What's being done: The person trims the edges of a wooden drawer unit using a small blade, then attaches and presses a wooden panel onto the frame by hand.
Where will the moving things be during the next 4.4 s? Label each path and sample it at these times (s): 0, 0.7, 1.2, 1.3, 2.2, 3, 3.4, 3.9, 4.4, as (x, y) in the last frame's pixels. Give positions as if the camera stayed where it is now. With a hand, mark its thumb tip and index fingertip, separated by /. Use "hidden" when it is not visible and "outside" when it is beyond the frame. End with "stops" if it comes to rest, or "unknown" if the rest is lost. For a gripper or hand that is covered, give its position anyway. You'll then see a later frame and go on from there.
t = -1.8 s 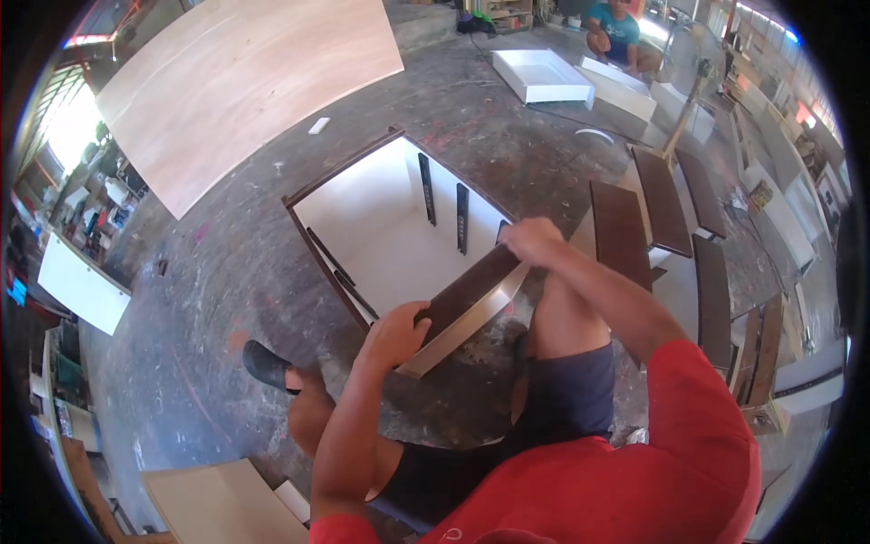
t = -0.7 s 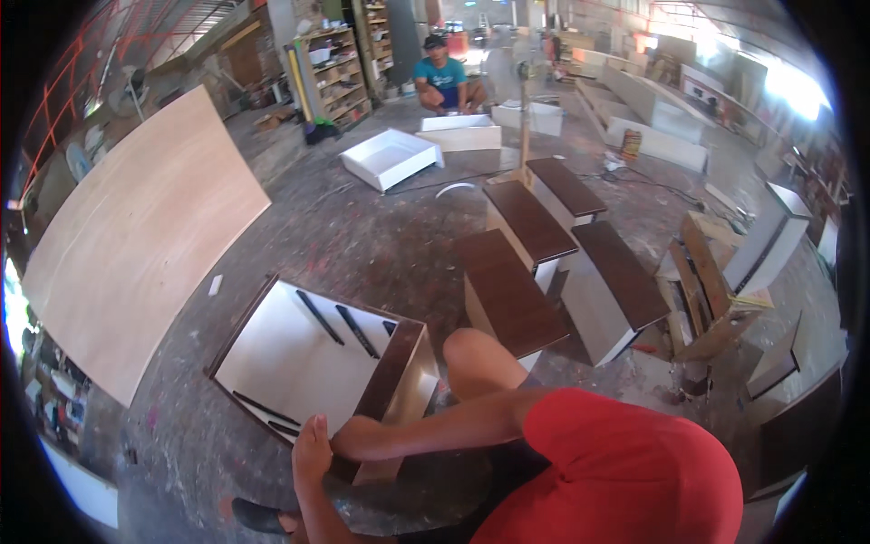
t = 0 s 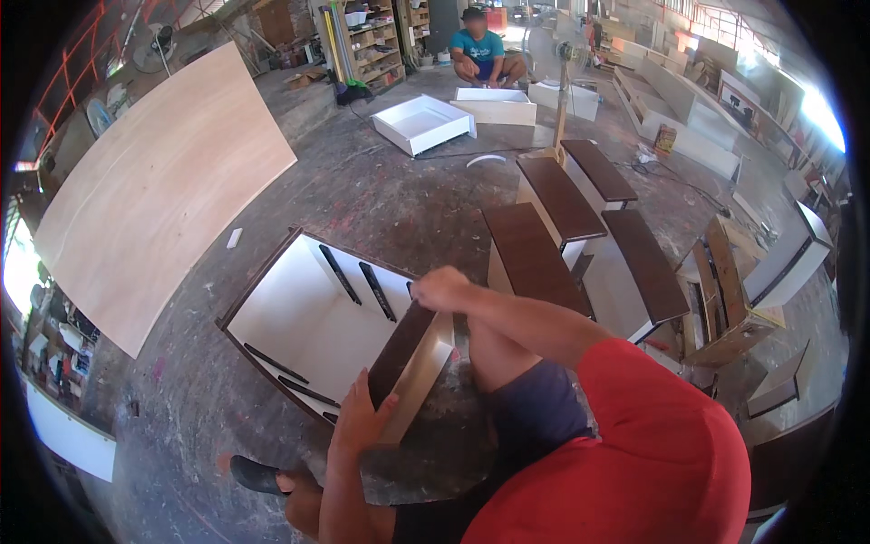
left hand: (394, 397)/(361, 373) (388, 406)/(347, 376) (301, 389)/(286, 375) (300, 381)/(286, 368) (322, 384)/(313, 369) (323, 396)/(320, 386) (325, 392)/(326, 380) (340, 402)/(336, 387) (319, 372)/(318, 364)
right hand: (422, 297)/(424, 298) (402, 343)/(403, 340) (371, 403)/(372, 399) (378, 390)/(376, 386) (367, 401)/(367, 399) (379, 380)/(382, 378) (382, 375)/(384, 375) (425, 299)/(427, 299) (354, 405)/(354, 402)

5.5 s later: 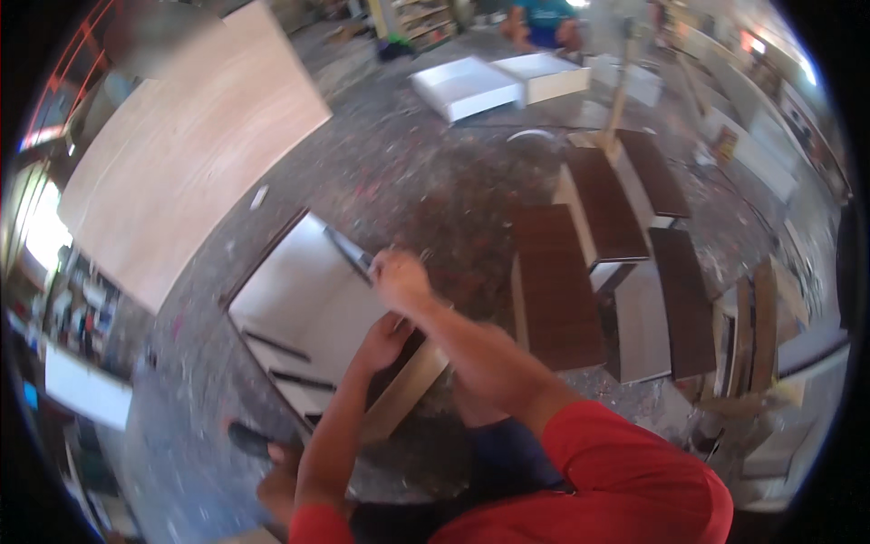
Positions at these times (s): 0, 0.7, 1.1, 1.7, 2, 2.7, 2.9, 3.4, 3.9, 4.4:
brown wooden drawer unit with white interior: (333, 324) (355, 318) (343, 330) (337, 335) (331, 338) (313, 345) (309, 349) (310, 347) (314, 343) (319, 338)
small metal blade: hidden (434, 307) (397, 367) (387, 347) (375, 311) (357, 338) (352, 346) (362, 298) (371, 248) (380, 281)
left hand: (410, 326)/(412, 309) (277, 282)/(261, 268) (258, 283)/(247, 270) (244, 302)/(234, 294) (231, 342)/(219, 339) (216, 414)/(212, 410) (215, 408)/(212, 410) (235, 422)/(229, 426) (281, 443)/(266, 443) (334, 407)/(321, 389)
right hand: (375, 267)/(379, 264) (423, 310)/(420, 315) (400, 357)/(400, 359) (389, 337)/(390, 340) (376, 304)/(377, 307) (354, 333)/(355, 330) (350, 346)/(350, 342) (362, 289)/(361, 297) (369, 244)/(371, 247) (380, 280)/(383, 276)

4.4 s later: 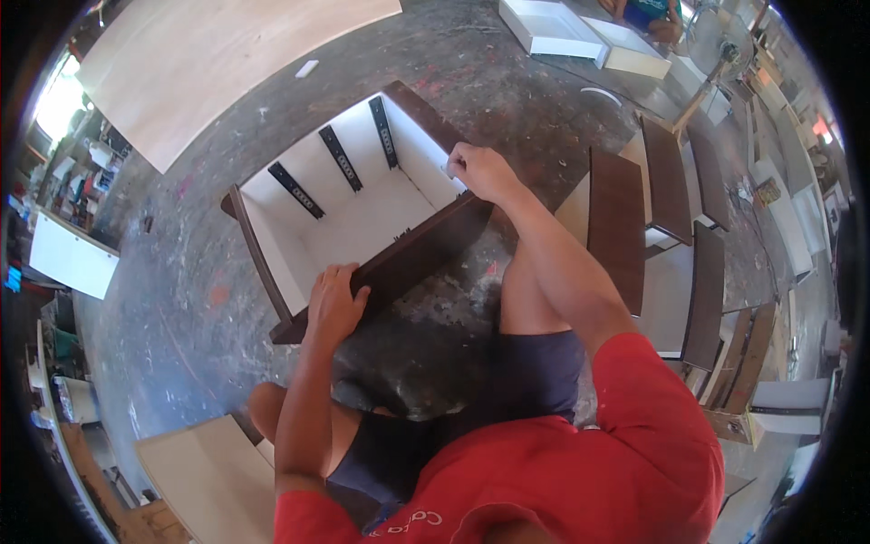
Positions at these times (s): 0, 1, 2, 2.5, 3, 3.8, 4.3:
left hand: (366, 289)/(355, 266) (343, 294)/(333, 277) (272, 273)/(269, 255) (269, 277)/(264, 260) (276, 267)/(265, 257) (283, 258)/(265, 248) (285, 248)/(266, 244)
right hand: (454, 164)/(456, 162) (444, 211)/(444, 209) (318, 303)/(321, 302) (310, 300)/(312, 297) (320, 293)/(322, 289) (310, 299)/(313, 298) (319, 299)/(323, 295)

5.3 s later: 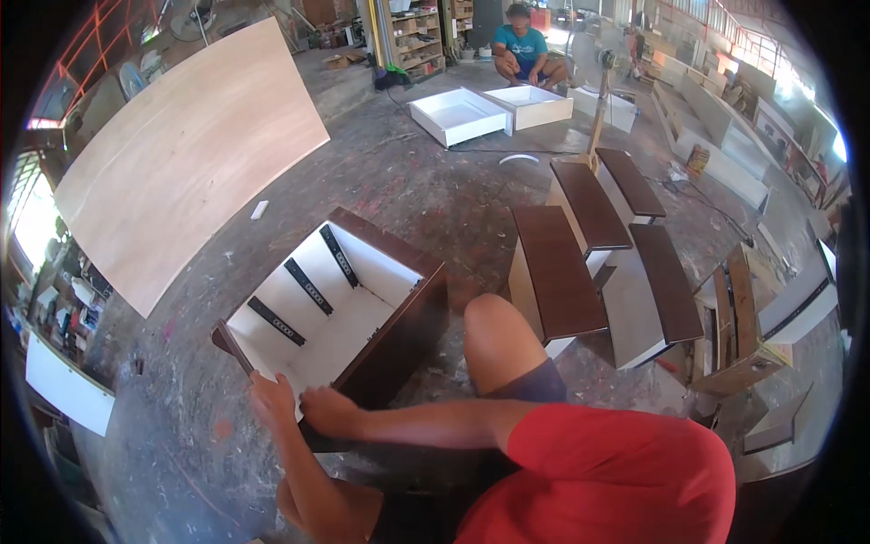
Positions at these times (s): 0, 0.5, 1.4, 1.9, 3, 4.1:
left hand: (275, 376)/(258, 375) (273, 369)/(259, 372) (280, 375)/(261, 370) (313, 377)/(297, 372) (355, 364)/(349, 362) (360, 361)/(338, 341)
right hand: (311, 414)/(312, 410) (303, 427)/(303, 421) (340, 383)/(339, 381) (389, 326)/(389, 323) (418, 286)/(418, 287) (426, 262)/(427, 258)

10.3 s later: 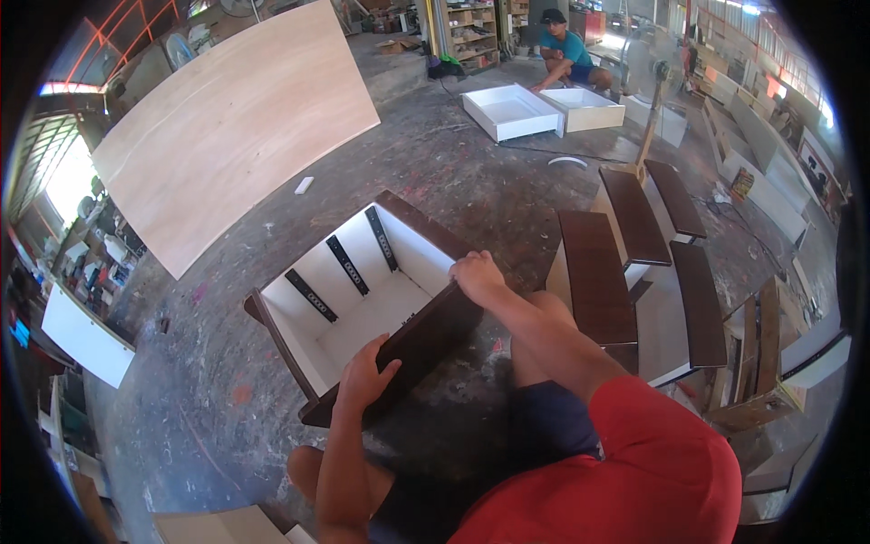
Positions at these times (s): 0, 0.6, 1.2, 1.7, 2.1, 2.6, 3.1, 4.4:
right hand: (457, 281)/(456, 282) (458, 278)/(458, 277) (461, 276)/(461, 276) (456, 281)/(455, 282) (465, 265)/(465, 263) (458, 275)/(459, 275) stops

